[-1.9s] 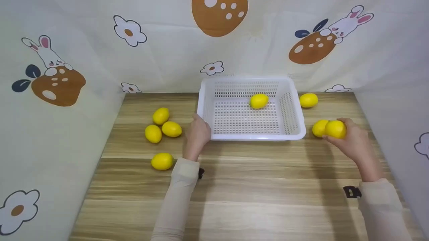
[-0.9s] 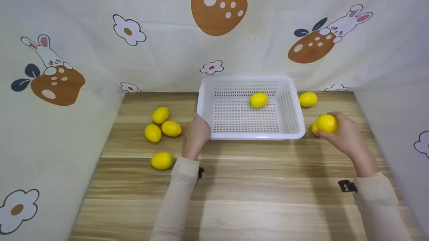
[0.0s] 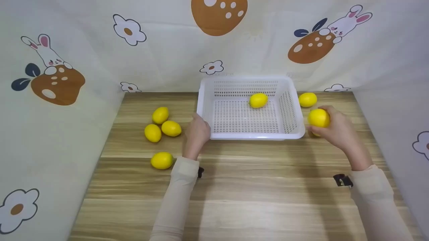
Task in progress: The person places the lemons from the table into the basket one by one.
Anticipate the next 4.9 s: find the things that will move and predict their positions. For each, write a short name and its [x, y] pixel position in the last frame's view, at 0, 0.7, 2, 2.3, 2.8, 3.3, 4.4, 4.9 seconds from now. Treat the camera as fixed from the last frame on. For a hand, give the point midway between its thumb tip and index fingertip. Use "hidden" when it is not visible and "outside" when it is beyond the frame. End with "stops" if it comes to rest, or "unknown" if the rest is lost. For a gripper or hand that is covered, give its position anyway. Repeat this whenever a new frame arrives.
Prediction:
yellow lemon: [318, 118] [314, 117] [308, 105] [306, 104] [300, 102] [297, 99] [285, 95] [285, 95]
right hand: [311, 119] [305, 117] [297, 109] [296, 106] [292, 104] [288, 102] [280, 99] [278, 99]

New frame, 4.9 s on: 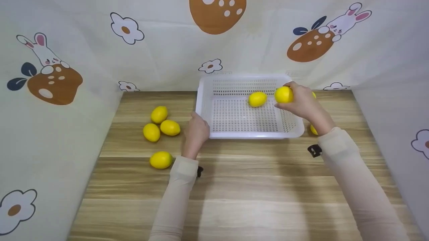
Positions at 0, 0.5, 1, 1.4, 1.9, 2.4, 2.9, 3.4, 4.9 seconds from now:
yellow lemon: [284, 95] [242, 102] stops
right hand: [277, 97] [277, 98] [279, 100] [283, 103] [288, 106] [295, 112] [303, 115] [309, 119] [316, 128]

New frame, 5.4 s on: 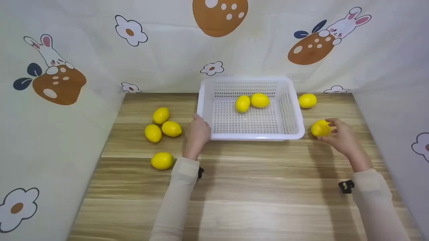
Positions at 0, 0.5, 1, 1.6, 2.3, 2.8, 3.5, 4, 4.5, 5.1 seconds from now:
yellow lemon: [320, 129] [320, 129] [320, 129] [320, 129] [319, 127] [317, 126] [318, 126] [320, 125] [323, 123] [325, 119]
right hand: [320, 131] [323, 129] [323, 130] [320, 130] [314, 128] [314, 126] [313, 128] [314, 127] [319, 125] [320, 121]

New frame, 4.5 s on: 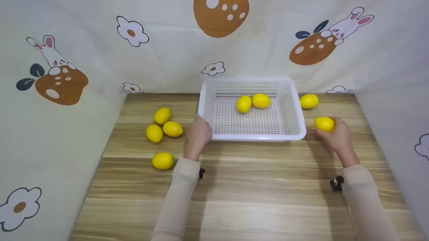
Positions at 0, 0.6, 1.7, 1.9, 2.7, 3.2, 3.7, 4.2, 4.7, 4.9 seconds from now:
yellow lemon: [324, 124] [327, 120] [325, 113] [324, 112] [325, 108] [323, 103] [321, 101] [317, 99] [312, 96] [310, 95]
right hand: [321, 126] [322, 121] [319, 114] [319, 114] [319, 109] [317, 105] [314, 103] [310, 101] [306, 98] [303, 98]

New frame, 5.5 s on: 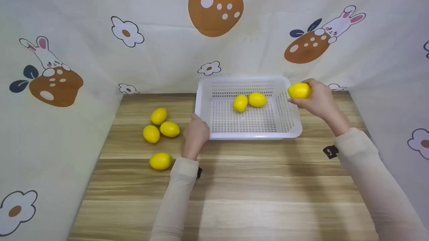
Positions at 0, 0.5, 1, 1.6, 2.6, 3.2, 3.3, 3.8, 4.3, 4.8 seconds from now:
yellow lemon: [300, 91] [295, 90] [289, 90] [281, 90] [260, 122] stops
right hand: [293, 94] [288, 93] [283, 92] [275, 93] [266, 96] [270, 97] [271, 97] [276, 99] [282, 99] [288, 100]

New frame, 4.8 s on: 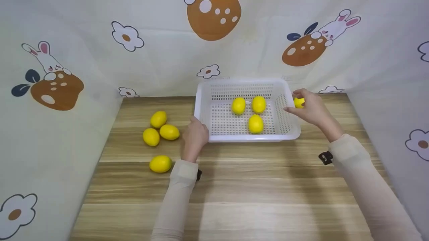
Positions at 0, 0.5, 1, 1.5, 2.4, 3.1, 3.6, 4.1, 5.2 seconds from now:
right hand: [287, 102] [295, 102] [301, 103] [304, 104] [302, 104] [301, 103] [300, 103] [300, 103] [294, 101]

